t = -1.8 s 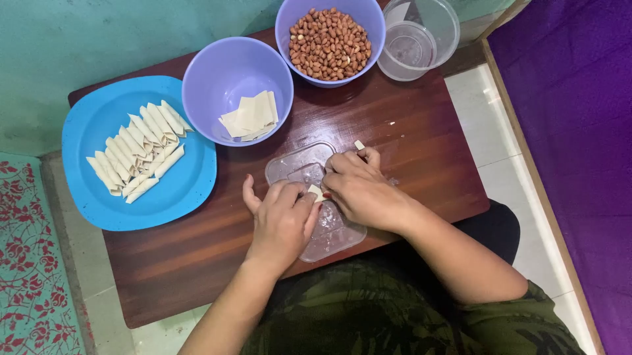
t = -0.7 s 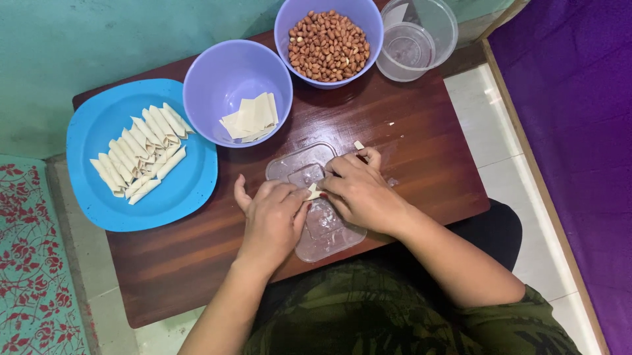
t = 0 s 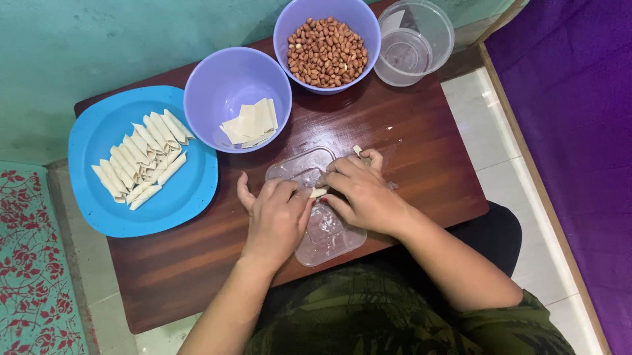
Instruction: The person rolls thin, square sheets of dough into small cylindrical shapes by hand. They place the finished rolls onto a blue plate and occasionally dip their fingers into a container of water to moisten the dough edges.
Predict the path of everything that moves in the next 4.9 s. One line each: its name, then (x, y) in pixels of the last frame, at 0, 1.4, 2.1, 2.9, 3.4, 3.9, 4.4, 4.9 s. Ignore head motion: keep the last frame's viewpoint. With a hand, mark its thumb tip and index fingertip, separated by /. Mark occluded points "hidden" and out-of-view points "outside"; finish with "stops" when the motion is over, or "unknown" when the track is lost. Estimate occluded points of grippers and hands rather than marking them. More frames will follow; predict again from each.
small rolled dough sheet: (316, 193) (313, 183) (312, 197) (323, 205) (325, 206) (323, 202) (320, 196) (319, 194)
left hand: (312, 197)/(310, 192) (313, 184)/(320, 190) (318, 204)/(326, 196) (323, 214)/(328, 194) (320, 215)/(327, 200) (315, 214)/(319, 207) (318, 202)/(312, 198) (316, 199)/(312, 194)
right hand: (327, 199)/(327, 189) (311, 199)/(302, 173) (316, 209)/(312, 187) (325, 189)/(318, 171) (324, 183)/(319, 171) (323, 180)/(317, 168) (322, 185)/(325, 180) (334, 192)/(331, 185)

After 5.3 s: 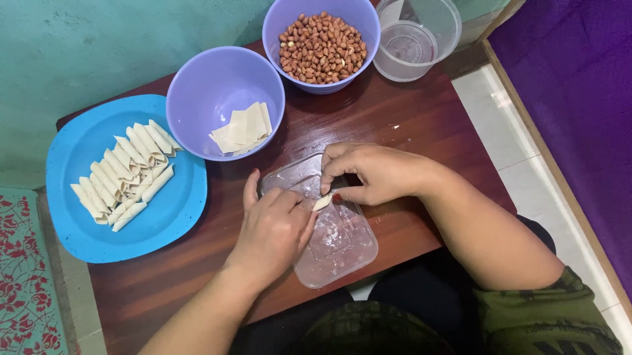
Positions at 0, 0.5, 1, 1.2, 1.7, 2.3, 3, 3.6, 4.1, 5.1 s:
small rolled dough sheet: (319, 204) (311, 199) (314, 198) (314, 198) (311, 194) (308, 194) (308, 189) (307, 190) (299, 190) (296, 188)
left hand: (318, 210)/(311, 205) (308, 205)/(307, 199) (306, 205)/(308, 204) (308, 205)/(309, 202) (309, 200)/(308, 193) (304, 198)/(304, 192) (311, 202)/(305, 185) (308, 200)/(307, 190) (312, 198)/(306, 185) (291, 195)/(296, 181)
right hand: (339, 198)/(332, 190) (328, 205)/(317, 185) (327, 198)/(315, 190) (328, 194)/(316, 190) (328, 191)/(319, 185) (324, 203)/(313, 184) (318, 190)/(317, 184) (317, 196)/(319, 184) (313, 204)/(315, 194) (401, 87)/(379, 69)

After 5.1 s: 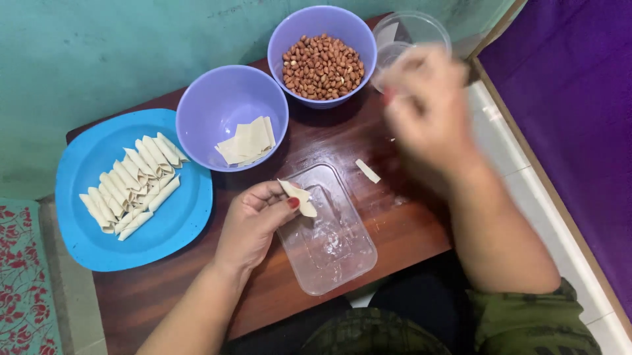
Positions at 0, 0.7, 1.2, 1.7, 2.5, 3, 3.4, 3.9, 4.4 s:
small rolled dough sheet: (298, 197) (304, 190) (295, 186) stops
left hand: (294, 204)/(298, 191) (298, 196)/(302, 188) (295, 190)/(294, 178) (295, 188)/(294, 176) (288, 186)/(287, 173) stops
right hand: (397, 101)/(376, 84) (407, 36)/(419, 63) (370, 200)/(307, 174) (352, 220)/(302, 187) (345, 221)/(297, 184) (344, 216)/(296, 180) stops

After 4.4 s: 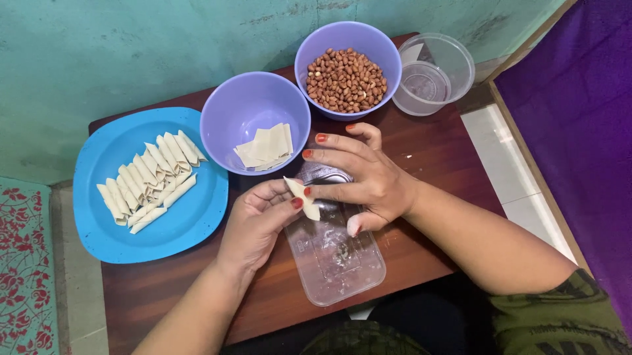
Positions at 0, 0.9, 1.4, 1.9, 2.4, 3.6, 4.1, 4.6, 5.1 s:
small rolled dough sheet: (303, 198) (299, 195) (293, 190) (293, 197) (294, 198) (288, 192) (294, 192) stops
left hand: (299, 200)/(300, 188) (296, 199)/(296, 182) (298, 200)/(292, 185) (302, 205)/(291, 194) (305, 206)/(293, 196) (294, 200)/(283, 191) (290, 193)/(281, 189) (287, 192)/(281, 189) (293, 195)/(287, 188)
right hand: (355, 235)/(308, 193) (358, 234)/(312, 192) (318, 203)/(315, 181) (319, 203)/(322, 198) (318, 201)/(320, 195) (311, 194)/(313, 189) (313, 189)/(311, 195) (315, 193)/(309, 197) (313, 197)/(309, 196)

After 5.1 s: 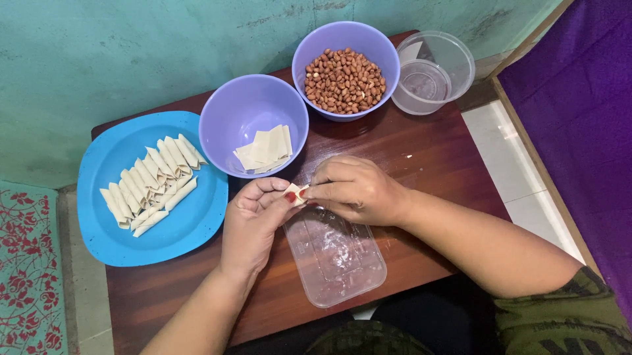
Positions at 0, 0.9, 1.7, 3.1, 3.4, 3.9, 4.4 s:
small rolled dough sheet: (295, 194) (294, 198) (298, 204) (336, 233) stops
left hand: (292, 195)/(286, 188) (308, 204)/(297, 181) (310, 206)/(304, 172) (335, 231)/(346, 210) (328, 237)/(329, 231) stops
right hand: (311, 196)/(308, 196) (314, 194)/(313, 190) (317, 201)/(313, 199) (344, 244)/(342, 231) (343, 237)/(340, 229) (337, 238)/(337, 229) (338, 237)/(335, 228)

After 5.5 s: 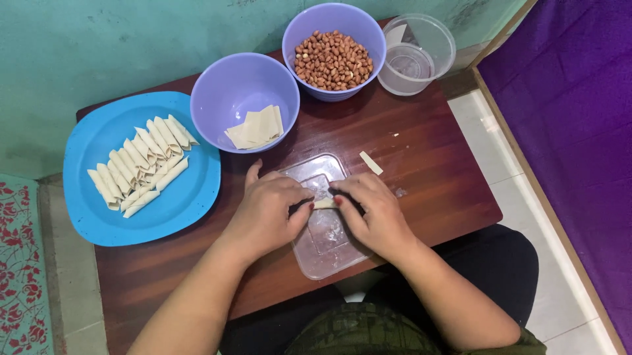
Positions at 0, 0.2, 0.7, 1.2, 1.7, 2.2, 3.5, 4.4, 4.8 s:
left hand: (310, 207)/(311, 198) (312, 212)/(311, 205) (320, 212)/(318, 201) (317, 211)/(315, 205) (318, 211)/(316, 206) (316, 210)/(317, 204) (320, 225)/(315, 207) (317, 214)/(317, 206) (322, 211)/(321, 199)
right hand: (337, 197)/(330, 186) (329, 206)/(328, 200) (342, 193)/(332, 183) (340, 194)/(334, 191) (328, 206)/(325, 200) (330, 203)/(324, 195) (330, 218)/(330, 211) (330, 209)/(330, 196) (340, 195)/(333, 191)

